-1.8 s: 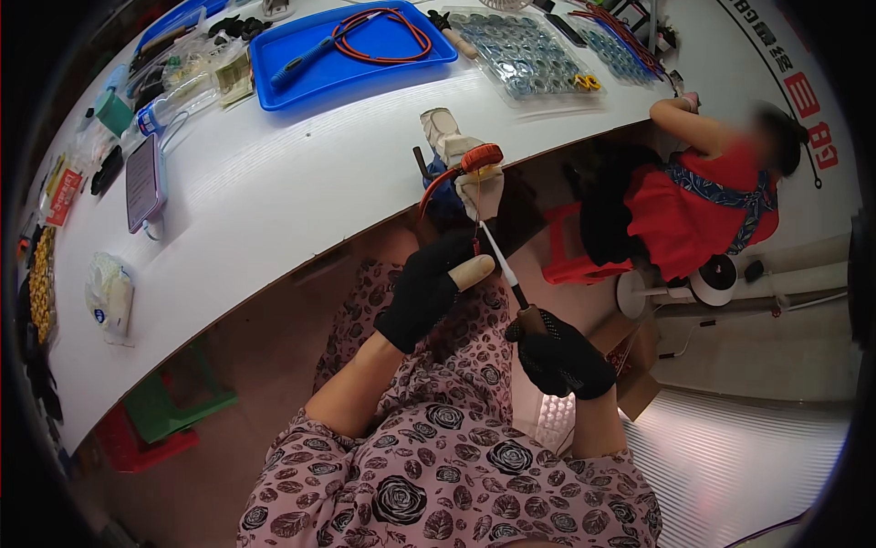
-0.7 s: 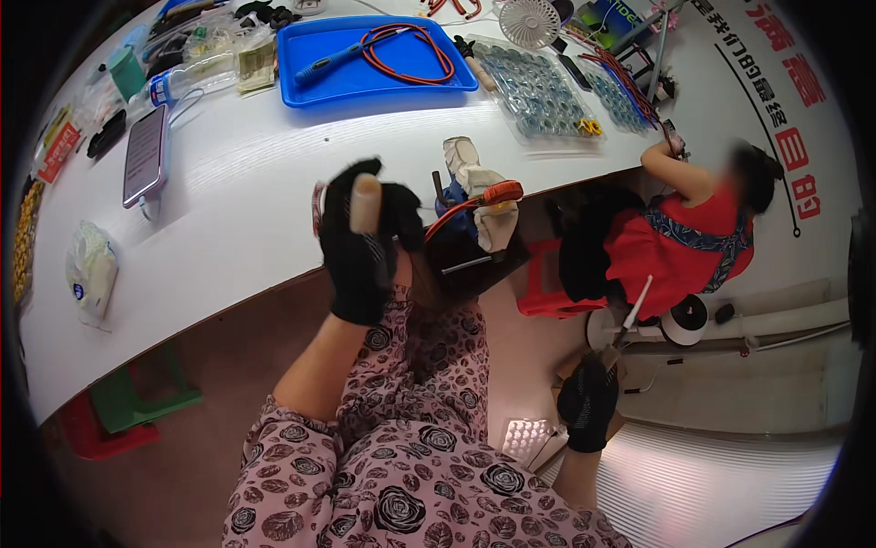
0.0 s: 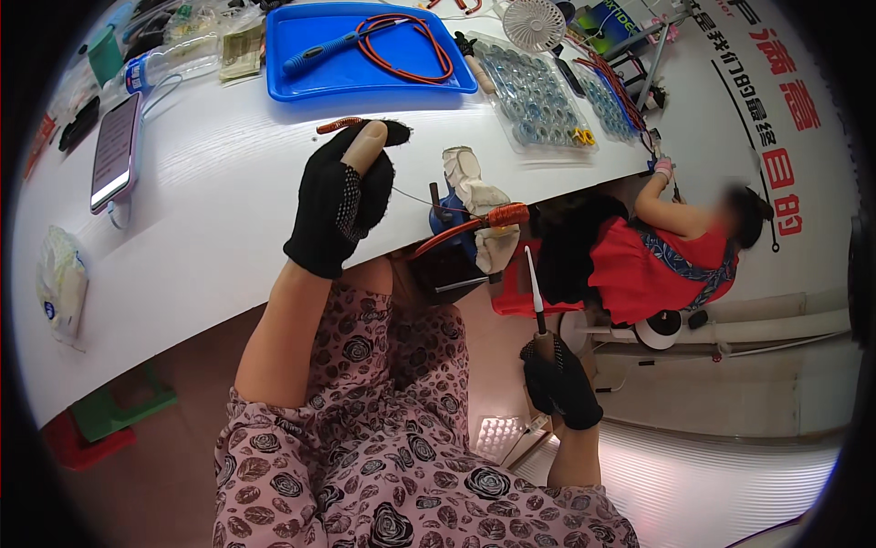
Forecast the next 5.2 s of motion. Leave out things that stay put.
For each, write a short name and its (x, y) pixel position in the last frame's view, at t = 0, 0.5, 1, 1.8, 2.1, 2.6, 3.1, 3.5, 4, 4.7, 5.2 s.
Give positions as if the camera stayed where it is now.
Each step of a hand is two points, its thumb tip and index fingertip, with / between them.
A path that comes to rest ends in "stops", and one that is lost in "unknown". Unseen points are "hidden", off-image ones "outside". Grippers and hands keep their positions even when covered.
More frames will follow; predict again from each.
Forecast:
wooden-handled hook tool with white shaft: (541, 321) (533, 280) (528, 288) (577, 366) (523, 264) (541, 369) (576, 378) (568, 416) (589, 345) (513, 286) (630, 358)
thin copper wire with folded reddish bundle: (339, 126) (478, 88) (481, 83) (428, 101) (491, 105) (541, 183) (581, 263) (564, 357) (465, 104) (481, 120) (548, 318)
left hand: (388, 128)/(408, 134) (508, 107)/(504, 121) (500, 102)/(506, 122) (455, 131)/(459, 121) (502, 129)/(501, 129) (497, 266)/(536, 234) (509, 289)/(544, 266) (505, 312)/(539, 290) (469, 141)/(465, 126) (488, 144)/(485, 128) (501, 269)/(535, 247)
right hand: (532, 359)/(531, 354) (529, 320)/(527, 314) (523, 339)/(524, 321) (565, 394)/(560, 392) (523, 303)/(519, 300) (543, 384)/(533, 384) (556, 404)/(558, 394) (563, 425)/(558, 439) (580, 371)/(569, 375) (517, 337)/(513, 336) (603, 372)/(581, 368)

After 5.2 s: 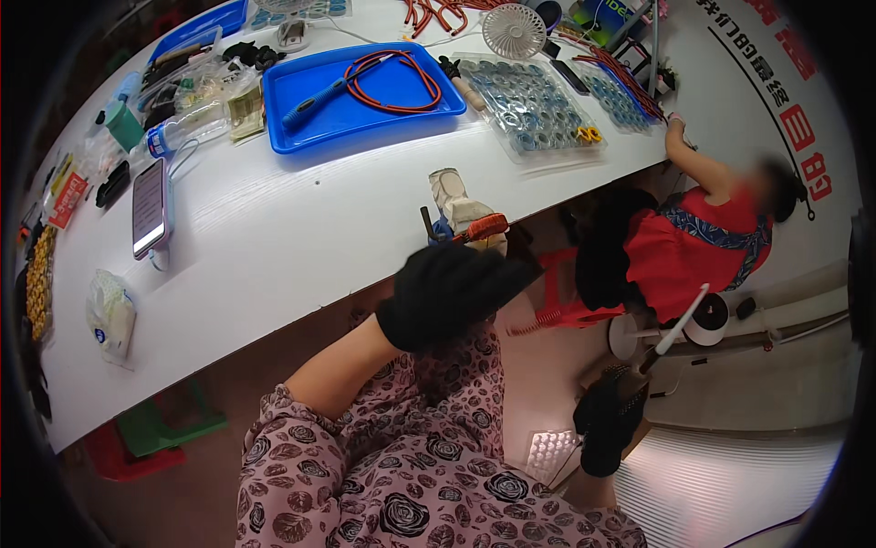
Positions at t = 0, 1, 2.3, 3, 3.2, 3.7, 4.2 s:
wooden-handled hook tool with white shaft: (650, 359) (554, 418) (497, 255) (626, 356) (551, 315) (506, 277) (597, 401)
thin copper wire with folded reddish bundle: (537, 323) (548, 359) (448, 126) (523, 362) (428, 103) (450, 139) hidden
left hand: (486, 279)/(513, 253) (487, 303)/(522, 272) (456, 133)/(456, 133) (491, 288)/(520, 263) (443, 128)/(446, 113) (458, 143)/(461, 136) (486, 304)/(514, 289)
right hand: (622, 377)/(598, 375) (553, 431)/(542, 433) (508, 304)/(504, 305) (572, 386)/(576, 372) (544, 358)/(545, 345) (511, 323)/(503, 316) (588, 421)/(578, 430)

